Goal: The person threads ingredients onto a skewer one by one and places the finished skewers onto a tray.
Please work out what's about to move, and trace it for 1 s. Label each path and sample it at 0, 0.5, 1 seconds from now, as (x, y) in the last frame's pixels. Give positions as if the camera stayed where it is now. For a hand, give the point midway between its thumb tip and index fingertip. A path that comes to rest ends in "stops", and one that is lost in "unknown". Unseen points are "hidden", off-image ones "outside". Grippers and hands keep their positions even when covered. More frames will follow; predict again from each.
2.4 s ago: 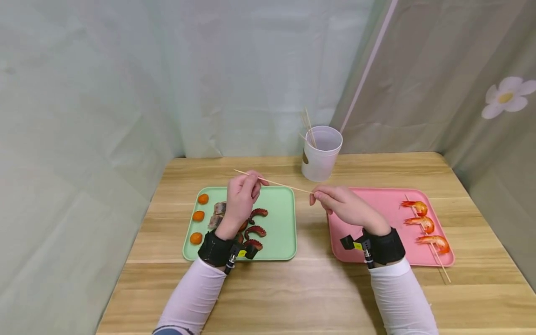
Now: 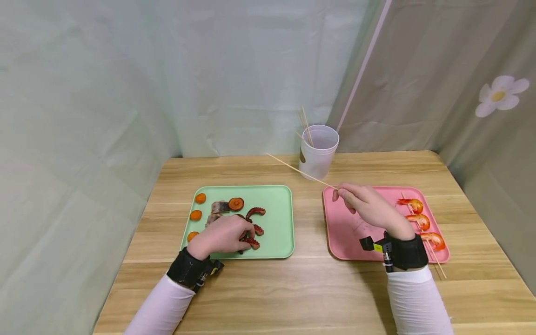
dark red octopus tentacle: (251, 242) (256, 209) (256, 177)
left hand: (242, 246) (248, 214) (248, 181)

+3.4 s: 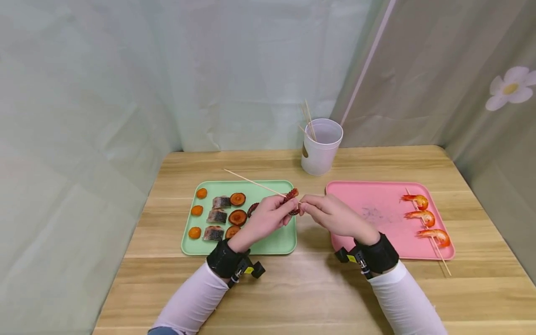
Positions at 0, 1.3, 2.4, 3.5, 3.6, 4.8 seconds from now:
wooden skewer: (268, 189) (276, 177) stops
dark red octopus tentacle: (291, 197) (295, 192) stops
dark red octopus tentacle: hidden (256, 224) (259, 224) (258, 224) (258, 223) (260, 197)
left hand: (285, 210) (267, 193) (247, 223) (247, 227) (247, 227) (253, 200)
right hand: (292, 211) (298, 202) (304, 200) stops

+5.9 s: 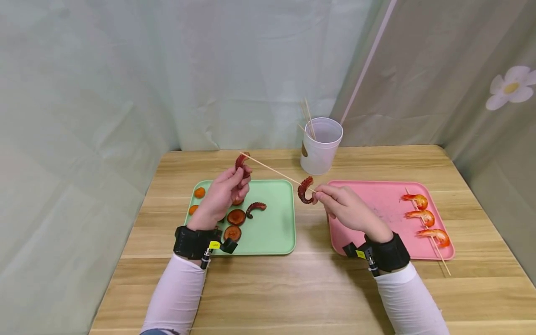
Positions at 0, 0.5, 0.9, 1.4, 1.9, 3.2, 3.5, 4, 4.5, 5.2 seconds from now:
wooden skewer: (281, 175) (280, 178) (280, 179) (280, 180) (271, 181) (274, 179) (274, 179) (271, 184) (271, 184) (267, 188)
dark red octopus tentacle: (240, 163) (235, 160) (238, 160) (244, 163) (279, 184) (296, 190) (297, 190) (293, 194) (292, 193) (288, 192)
left hand: (237, 170) (228, 167) (230, 169) (243, 175) (271, 199) (274, 190) (277, 193) stops
right hand: (306, 200) (305, 202) (304, 202) (302, 203) (297, 205) (301, 201) (301, 200) (296, 203) stops

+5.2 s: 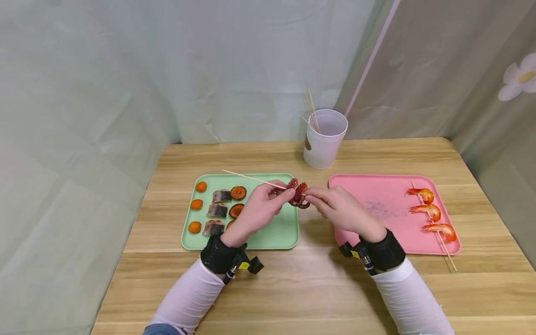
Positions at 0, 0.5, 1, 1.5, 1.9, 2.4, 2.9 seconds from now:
wooden skewer: (270, 183) (274, 181) (276, 176) (286, 168) stops
dark red octopus tentacle: (301, 194) (303, 194) (306, 190) (315, 184) stops
dark red octopus tentacle: (291, 188) (287, 183) (290, 184) (299, 176) stops
dark red octopus tentacle: (260, 201) (260, 201) (260, 201) (260, 201) (261, 200) (261, 191) (243, 156)
left hand: (284, 191) (282, 188) (278, 184) (256, 191) (253, 201) (253, 193) (234, 158)
right hand: (295, 200) (298, 200) (303, 197) (312, 191) stops

